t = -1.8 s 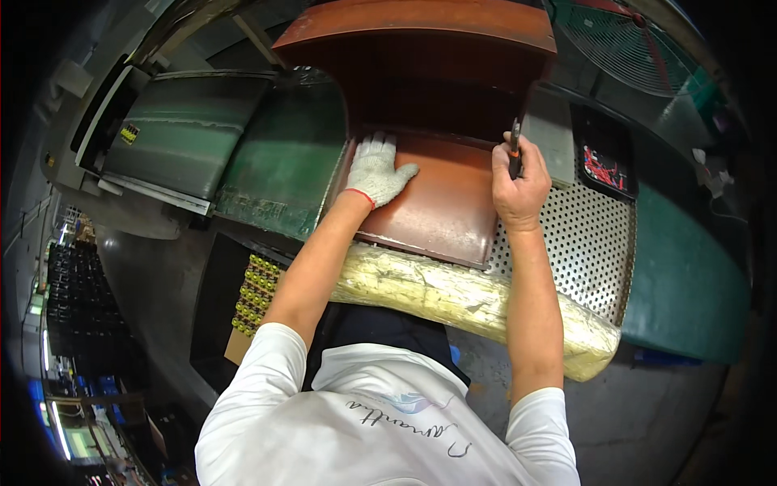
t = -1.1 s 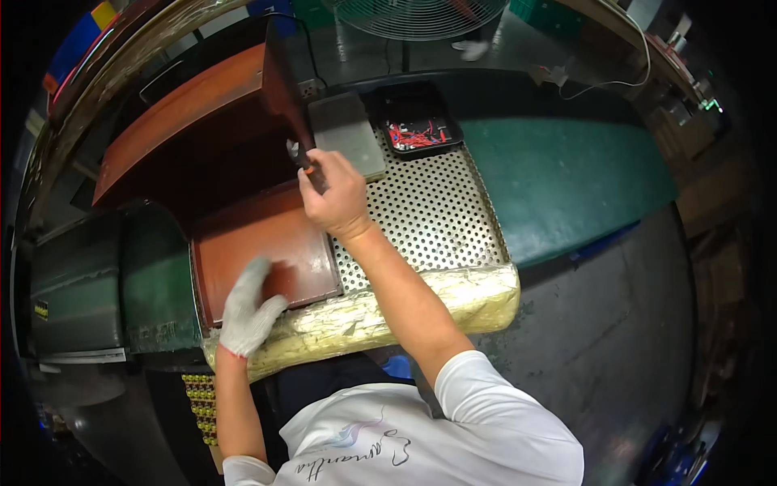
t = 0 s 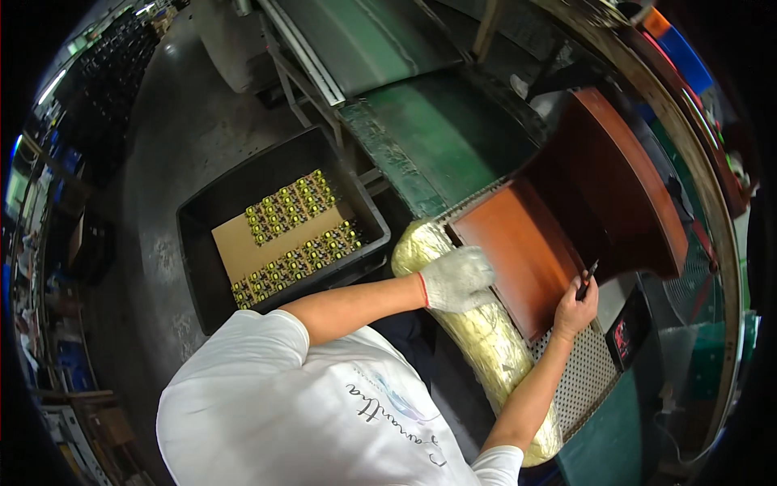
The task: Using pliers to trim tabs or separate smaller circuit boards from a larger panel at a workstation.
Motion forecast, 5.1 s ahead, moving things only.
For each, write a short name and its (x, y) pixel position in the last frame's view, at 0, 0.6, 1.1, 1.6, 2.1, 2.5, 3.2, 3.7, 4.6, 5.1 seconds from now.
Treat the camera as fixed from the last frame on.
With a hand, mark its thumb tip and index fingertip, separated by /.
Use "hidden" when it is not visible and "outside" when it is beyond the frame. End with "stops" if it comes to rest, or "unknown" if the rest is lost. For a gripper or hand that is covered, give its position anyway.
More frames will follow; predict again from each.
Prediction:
black and orange cutting pliers: (585, 281) (574, 259) (554, 249) (602, 288) (590, 284) (565, 269) (564, 271) (567, 266) (564, 293) (560, 246)
left hand: (488, 298)/(484, 283) (488, 310)/(482, 295) (481, 252)/(486, 242) (477, 260)/(476, 250) (479, 261)/(471, 254) (414, 165)/(409, 141) (406, 109)/(391, 90) (448, 96)/(433, 76) (538, 177)/(545, 187) (497, 138)/(508, 145)
right hand: (580, 277)/(588, 273) (566, 251)/(557, 244) (549, 260)/(534, 243) (611, 283)/(607, 273) (597, 274)/(591, 267) (568, 259)/(562, 255) (563, 263)/(557, 259) (562, 263)/(557, 261) (556, 286)/(552, 287) (544, 244)/(542, 245)

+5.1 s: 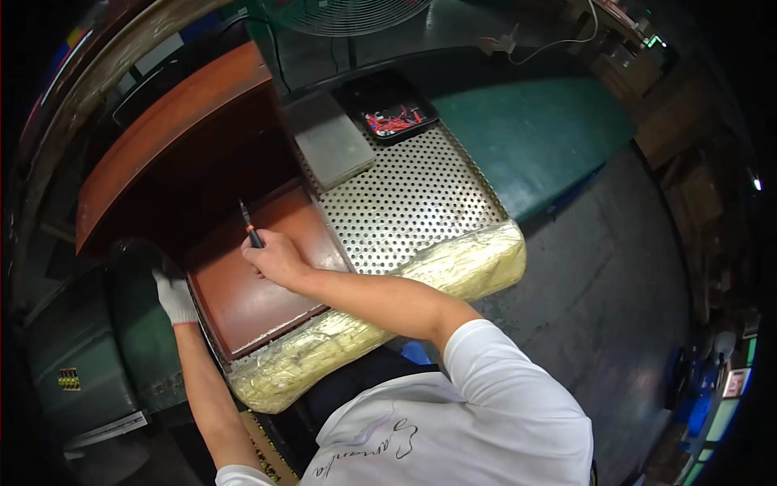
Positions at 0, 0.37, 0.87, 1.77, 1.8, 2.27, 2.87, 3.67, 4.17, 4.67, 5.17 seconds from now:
black and orange cutting pliers: (250, 227) (247, 224) (270, 199) (303, 192) (302, 193) (311, 178) (303, 186) (289, 197) (257, 300) (259, 320) (260, 323)
left hand: (155, 268)/(164, 250) (200, 313)/(200, 302) (265, 361)/(250, 352) (254, 358)/(246, 355) (252, 356)/(243, 353) (227, 345)/(208, 332) (215, 344)/(199, 335) (270, 331)/(267, 315) (235, 329)/(232, 311) (233, 321)/(230, 299) (232, 325)/(231, 304)
right hand: (245, 250)/(247, 252) (242, 246)/(244, 250) (262, 221)/(262, 221) (288, 201)/(285, 199) (288, 201)/(285, 199) (297, 188)/(292, 185) (290, 194)/(285, 191) (279, 211)/(271, 211) (271, 320)/(255, 329) (274, 337)/(268, 348) (276, 337)/(271, 351)

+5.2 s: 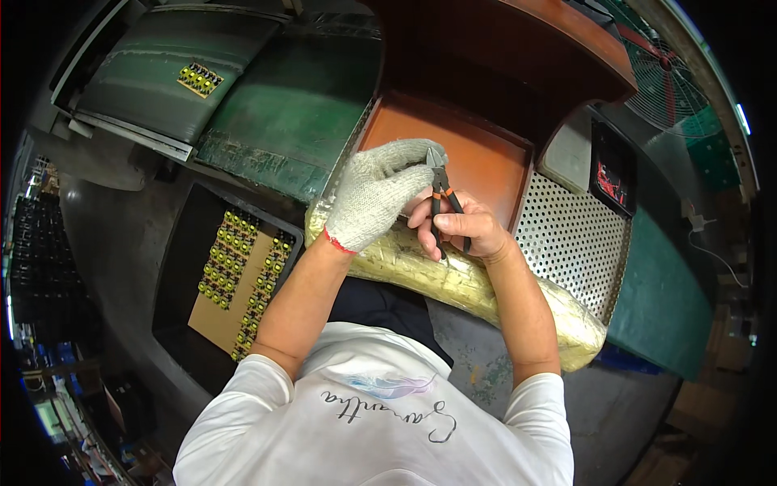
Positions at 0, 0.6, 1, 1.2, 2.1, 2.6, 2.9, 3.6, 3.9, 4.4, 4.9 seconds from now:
black and orange cutting pliers: (442, 197) (445, 194) (451, 185) (465, 181) (485, 169) (480, 167) (482, 169) stops
left hand: (426, 173)/(437, 159) (426, 170)/(435, 158) (427, 173)/(433, 152) (451, 180)/(457, 158) (487, 167)/(483, 159) (485, 164)/(482, 158) (489, 165)/(484, 158) stops
right hand: (440, 220)/(413, 224) (440, 218)/(415, 224) (440, 209)/(420, 212) (449, 199)/(432, 206) (469, 188)/(450, 191) (469, 193)/(448, 189) (467, 196)/(443, 188) (465, 199)/(450, 198) (464, 199)/(445, 195) stops

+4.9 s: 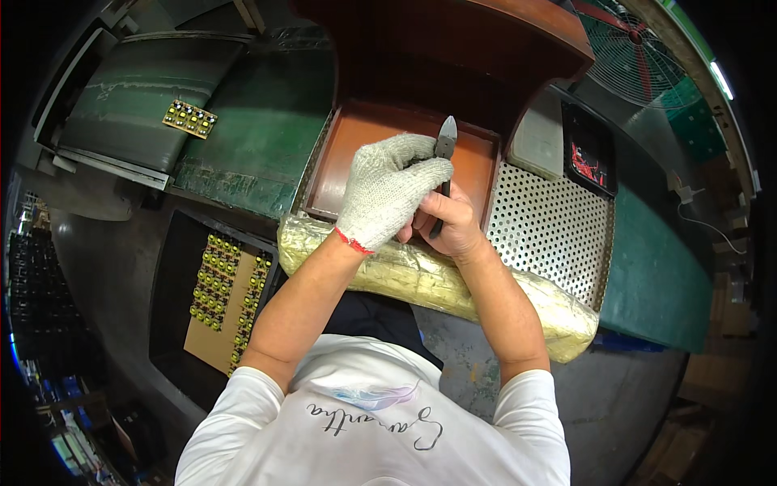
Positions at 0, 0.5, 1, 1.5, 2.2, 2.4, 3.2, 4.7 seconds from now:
left hand: (445, 163)/(442, 161) (445, 164)/(443, 165) (445, 163)/(442, 160) (446, 163)/(444, 161) (444, 166)/(442, 163) (445, 170)/(444, 165) (440, 154)/(441, 146) (444, 151)/(443, 145)

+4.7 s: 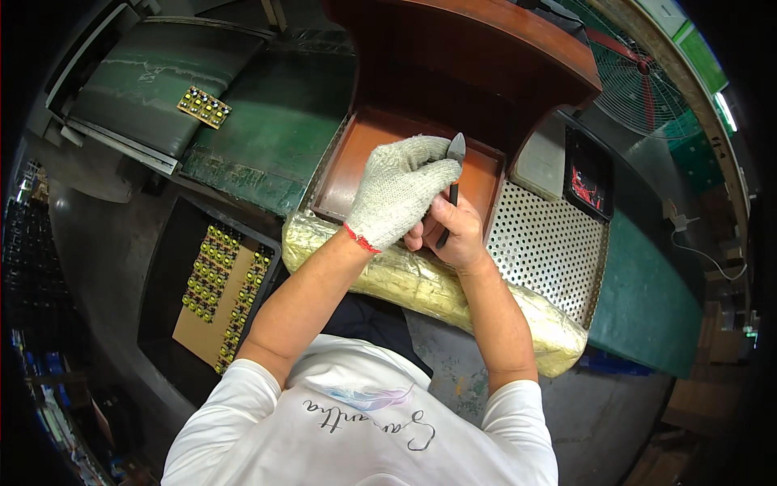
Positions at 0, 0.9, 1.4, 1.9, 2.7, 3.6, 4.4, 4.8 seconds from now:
black and orange cutting pliers: (450, 181) (450, 182) (451, 181) (450, 176) (451, 169) (414, 181) (422, 167) (444, 202)
circuit board panel with yellow components: (204, 107) (204, 107) (204, 107) (204, 107) (209, 108) (373, 227) (382, 224) (345, 207)
left hand: (457, 165)/(455, 159) (457, 164)/(452, 156) (458, 164)/(456, 157) (377, 153)/(379, 142) (213, 119)/(210, 117) (359, 228)/(383, 205) (407, 233)/(411, 205) (335, 203)/(375, 193)
right hand: (442, 197)/(413, 202) (437, 197)/(409, 203) (442, 198)/(413, 202) (438, 189)/(422, 199) (444, 178)/(427, 178) (419, 180)/(393, 177) (395, 167)/(403, 177) (430, 219)/(447, 215)

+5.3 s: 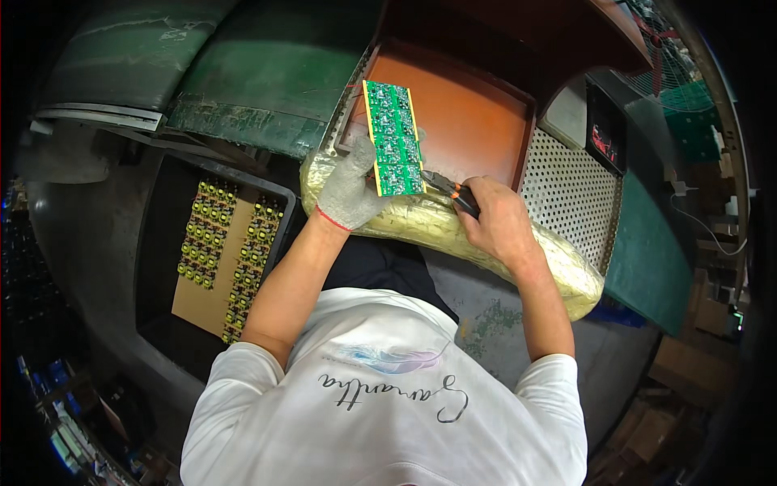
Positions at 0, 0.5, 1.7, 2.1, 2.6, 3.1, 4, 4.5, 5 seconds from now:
black and orange cutting pliers: (455, 191) (455, 192) (454, 187) (450, 168) (446, 169) (450, 166) (448, 149) stops
left hand: (357, 140)/(403, 120) (367, 143)/(405, 123) (364, 141)/(403, 122) (372, 144)/(405, 123) (377, 151)/(400, 118) (373, 151)/(405, 126) (375, 155)/(407, 125) (389, 161)/(413, 126) (383, 161)/(412, 133)
right hand: (465, 204)/(472, 190) (467, 208)/(473, 196) (465, 200)/(468, 184) (462, 182)/(466, 169) (459, 186)/(466, 176) (462, 183)/(466, 167) (461, 167)/(467, 156) (457, 171)/(463, 158) (464, 163)/(468, 151)

